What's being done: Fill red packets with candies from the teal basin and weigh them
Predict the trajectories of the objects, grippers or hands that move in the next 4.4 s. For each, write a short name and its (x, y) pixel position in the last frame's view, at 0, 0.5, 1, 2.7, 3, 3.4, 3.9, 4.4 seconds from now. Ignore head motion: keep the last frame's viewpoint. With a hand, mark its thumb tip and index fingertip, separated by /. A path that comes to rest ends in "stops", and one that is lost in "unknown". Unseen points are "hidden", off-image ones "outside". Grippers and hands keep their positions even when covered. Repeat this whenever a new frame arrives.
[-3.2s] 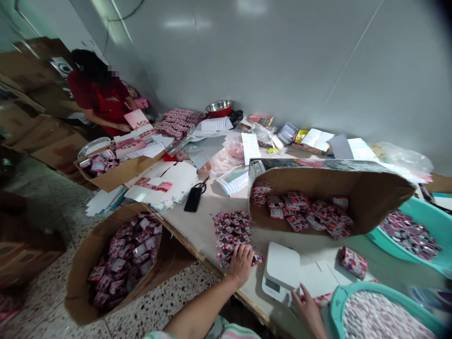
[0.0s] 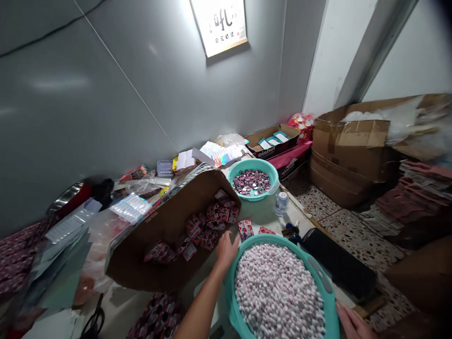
teal basin of white candies: hidden hidden (282, 305) hidden (283, 315) stops
red candy packet: (246, 230) (248, 225) (231, 242) hidden outside outside outside (266, 335)
left hand: (236, 236)/(232, 236) (254, 234)/(246, 218) (233, 243)/(228, 235) unknown

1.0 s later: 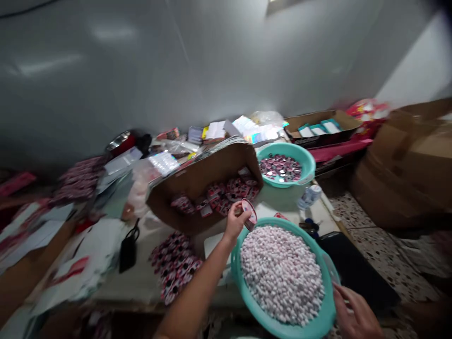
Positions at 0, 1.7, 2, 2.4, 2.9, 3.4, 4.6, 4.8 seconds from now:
teal basin of white candies: (284, 279) hidden (268, 319) stops
red candy packet: (246, 214) hidden (239, 309) (245, 292) (245, 290) (262, 292) (279, 285) (279, 286)

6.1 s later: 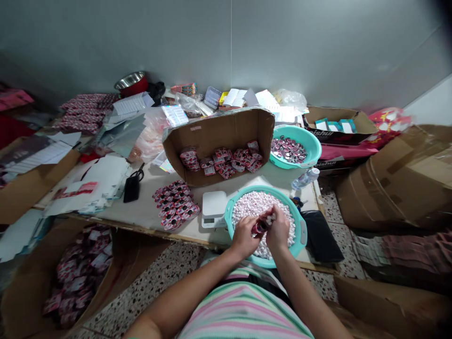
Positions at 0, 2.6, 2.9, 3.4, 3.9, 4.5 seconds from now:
left hand: (263, 233)/(265, 220) (255, 231)/(250, 215) (255, 237)/(259, 220) (261, 238)/(263, 224) (262, 236)/(264, 224) (263, 236)/(263, 227)
right hand: (275, 205)/(271, 211) (245, 197)/(245, 199) (277, 209)/(278, 212) (269, 207)/(268, 213) stops

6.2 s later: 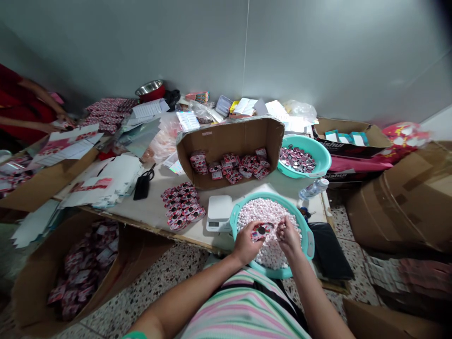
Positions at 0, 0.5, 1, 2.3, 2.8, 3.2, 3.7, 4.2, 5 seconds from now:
red candy packet: (263, 231) (262, 231) (263, 236) hidden hidden (198, 218) (211, 206) (213, 205) (209, 205)

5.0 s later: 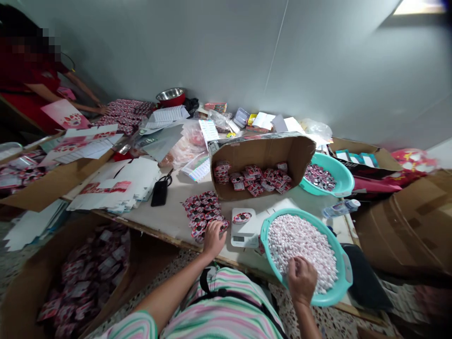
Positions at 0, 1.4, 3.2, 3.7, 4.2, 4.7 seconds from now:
red candy packet: (242, 217) (201, 221) hidden hidden hidden hidden
red candy packet: hidden hidden hidden (229, 168) (256, 213) (283, 242)
left hand: (224, 232)/(226, 225) (201, 227)/(198, 218) (235, 176)/(240, 175) (234, 180)/(239, 174) (261, 218)/(255, 208) (289, 252)/(285, 236)

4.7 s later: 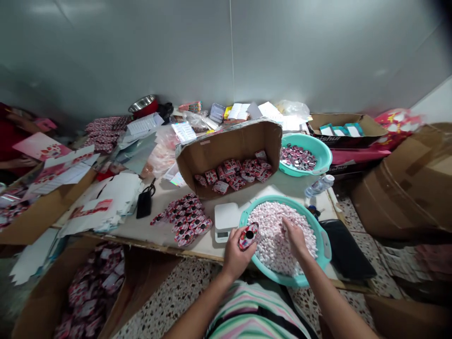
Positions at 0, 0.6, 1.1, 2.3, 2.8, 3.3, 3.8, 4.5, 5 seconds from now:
red candy packet: (248, 235) (274, 245) (277, 247) (277, 243) (279, 244) (277, 241) (268, 239) (266, 239) (270, 244)
left hand: (254, 244)/(250, 229) (276, 254)/(276, 238) (278, 257)/(281, 243) (282, 254)/(282, 240) (284, 255)/(284, 241) (281, 252)/(279, 236) (277, 248)/(272, 232) (274, 245)/(268, 230) (274, 254)/(272, 237)
right hand: (283, 218)/(284, 227) (298, 222)/(298, 226) unknown

